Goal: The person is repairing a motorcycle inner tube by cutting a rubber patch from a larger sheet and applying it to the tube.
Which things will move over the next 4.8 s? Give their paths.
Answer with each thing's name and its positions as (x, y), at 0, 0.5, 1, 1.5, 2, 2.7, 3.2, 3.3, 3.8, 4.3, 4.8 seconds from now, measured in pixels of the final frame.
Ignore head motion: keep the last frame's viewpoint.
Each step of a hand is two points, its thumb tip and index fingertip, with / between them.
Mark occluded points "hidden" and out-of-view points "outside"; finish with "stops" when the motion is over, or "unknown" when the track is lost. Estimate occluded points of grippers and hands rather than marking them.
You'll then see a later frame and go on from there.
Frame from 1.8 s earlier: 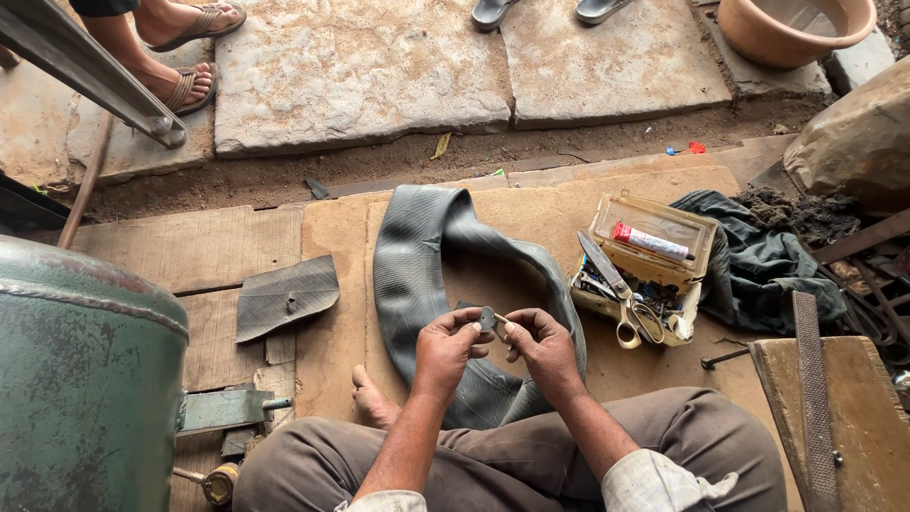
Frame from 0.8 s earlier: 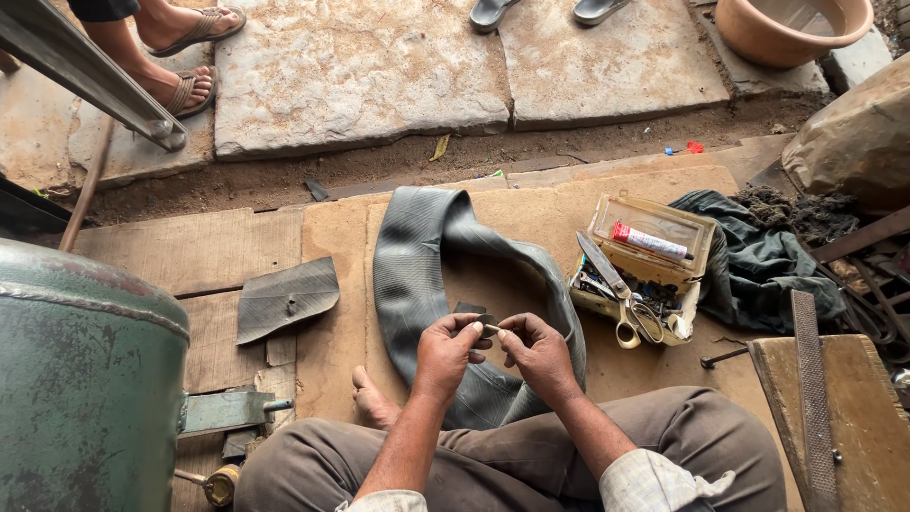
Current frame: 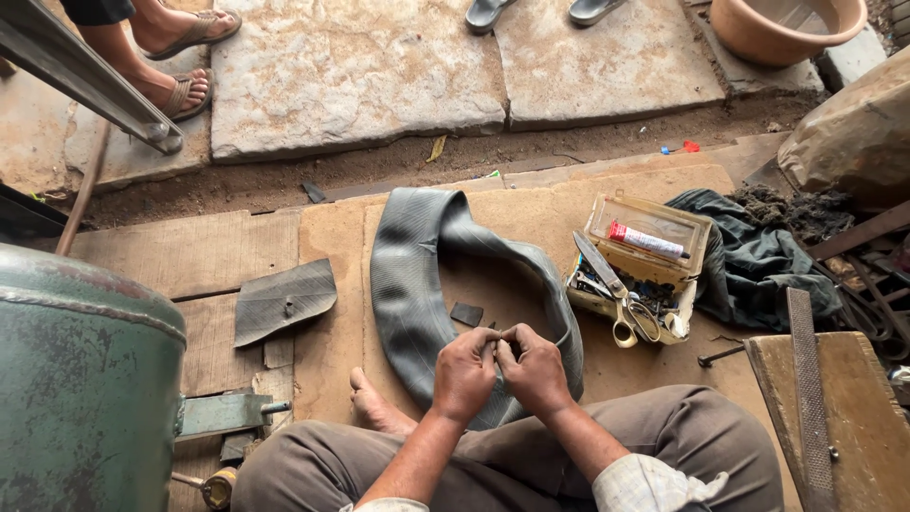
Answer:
metal valve stem with round rubber base: (496, 341) (486, 324) (494, 328) (491, 332) stops
left hand: (491, 339)/(497, 334) (474, 326)/(481, 318) (477, 324)/(478, 323) (484, 328)/(485, 330) (485, 331)/(483, 331) (488, 332)/(483, 333) (485, 335)/(481, 334) (485, 336)/(481, 334) (484, 336)/(478, 337) (482, 337)/(478, 334) (484, 339)/(482, 345)
right hand: (497, 339)/(502, 340) (513, 315)/(502, 332) (506, 324)/(500, 329) (502, 331)/(500, 332) (500, 333)/(500, 334) (498, 334)/(501, 334) (499, 334)/(494, 330) (497, 336)/(494, 333) stops

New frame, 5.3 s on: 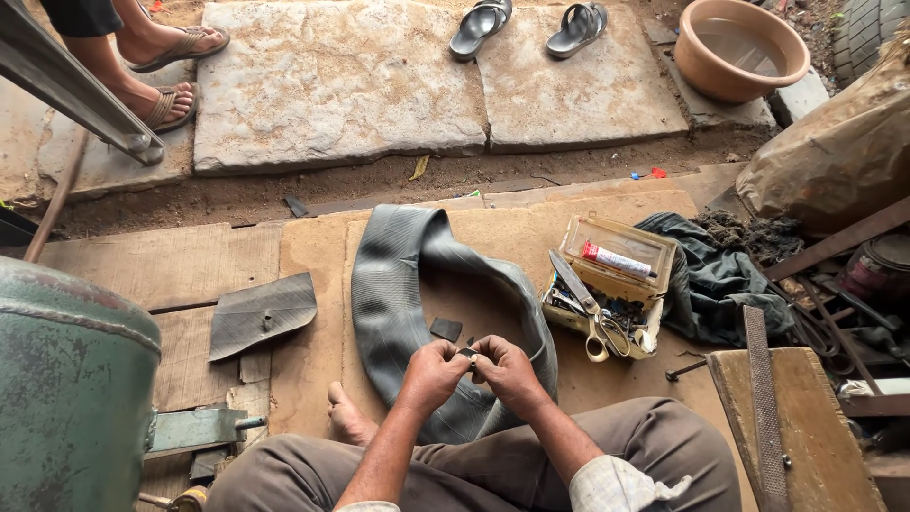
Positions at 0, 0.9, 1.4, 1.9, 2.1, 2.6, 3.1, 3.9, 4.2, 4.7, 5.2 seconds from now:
left hand: (465, 355)/(460, 364) (470, 351)/(469, 353) (466, 345)/(464, 348) (469, 349)/(463, 355) (466, 345)/(464, 350) (468, 344)/(472, 344) (468, 347)/(471, 343) (464, 341)/(463, 330) (469, 343)/(468, 332) (465, 344)/(468, 341) (472, 350)/(473, 347)

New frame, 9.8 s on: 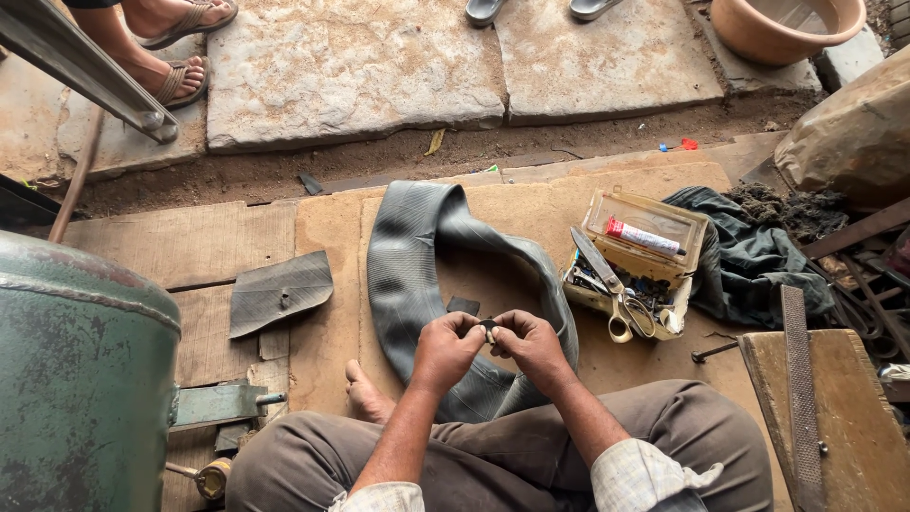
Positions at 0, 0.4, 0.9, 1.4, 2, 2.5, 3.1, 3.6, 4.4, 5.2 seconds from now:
metal valve stem with round rubber base: (488, 327) (488, 328) (480, 324) (485, 330) (489, 330) (496, 333) (488, 327) (484, 326) (426, 317) (394, 335)
left hand: (480, 326)/(481, 330) (483, 330)/(478, 336) (472, 317)/(476, 329) (479, 319)/(479, 340) (486, 323)/(488, 341) (493, 327)/(492, 346) (481, 323)/(487, 335) (478, 324)/(482, 331) (422, 312)/(420, 318) (396, 332)/(395, 337)
right hand: (495, 330)/(491, 327) (493, 331)/(492, 330) (486, 330)/(489, 319) (492, 324)/(489, 322) (498, 315)/(501, 339) (504, 312)/(502, 336) (505, 315)/(502, 330) (495, 326)/(492, 323) (463, 409)/(478, 392) (459, 408)/(484, 400)

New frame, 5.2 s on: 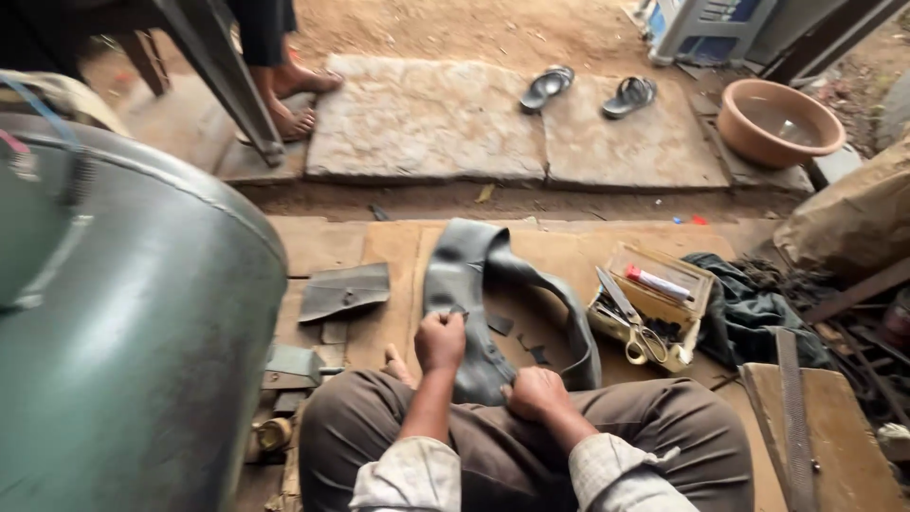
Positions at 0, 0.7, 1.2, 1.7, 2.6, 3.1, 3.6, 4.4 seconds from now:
metal valve stem with round rubber base: (458, 316) (509, 321) (494, 312) (507, 326) (497, 315) (507, 318) (503, 316) (504, 299)
brass-handled scissors: (634, 320) (634, 320) (634, 320) (634, 320) (667, 299) (877, 447) (865, 471) (865, 471)
left hand: (461, 312)/(457, 319) (507, 324)/(486, 323) (500, 312)/(478, 318) (506, 330)/(509, 327) (494, 318)/(493, 316) (504, 318)/(502, 316) (502, 317)/(497, 314) (505, 299)/(501, 300)
right hand: (499, 386)/(518, 387) (507, 326)/(508, 325) (525, 333)/(527, 336) (521, 324)/(518, 316) (661, 308)/(665, 296) (854, 439)/(877, 434) (720, 306)/(721, 300) (682, 307)/(666, 297)

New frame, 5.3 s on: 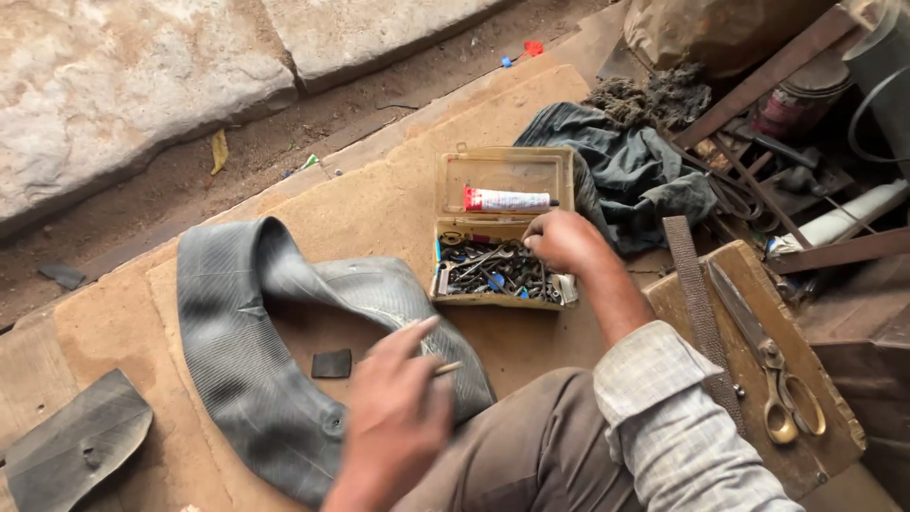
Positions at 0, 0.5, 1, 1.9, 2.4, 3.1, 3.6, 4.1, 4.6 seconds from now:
metal valve stem with round rubber base: (445, 368) (515, 342) (519, 350) (311, 445) (321, 432) (340, 454) (364, 464) (359, 469) (367, 459)
small metal valve tool: hidden hidden hidden (574, 255) (568, 261) (387, 416) (381, 437) stops
left hand: (438, 377)/(434, 364) (506, 356)/(505, 345) (511, 359)/(505, 352) (310, 457)/(310, 445) (318, 444)/(317, 435) (346, 456)/(345, 444) (364, 472)/(366, 458) stops
right hand: (529, 244)/(528, 239) (540, 267)/(540, 264) (552, 265)/(552, 258) (576, 255)/(576, 251) (575, 247)/(563, 251) (395, 428)/(392, 415) (386, 440)/(380, 431) (387, 433)/(381, 426) (388, 432)/(381, 425)

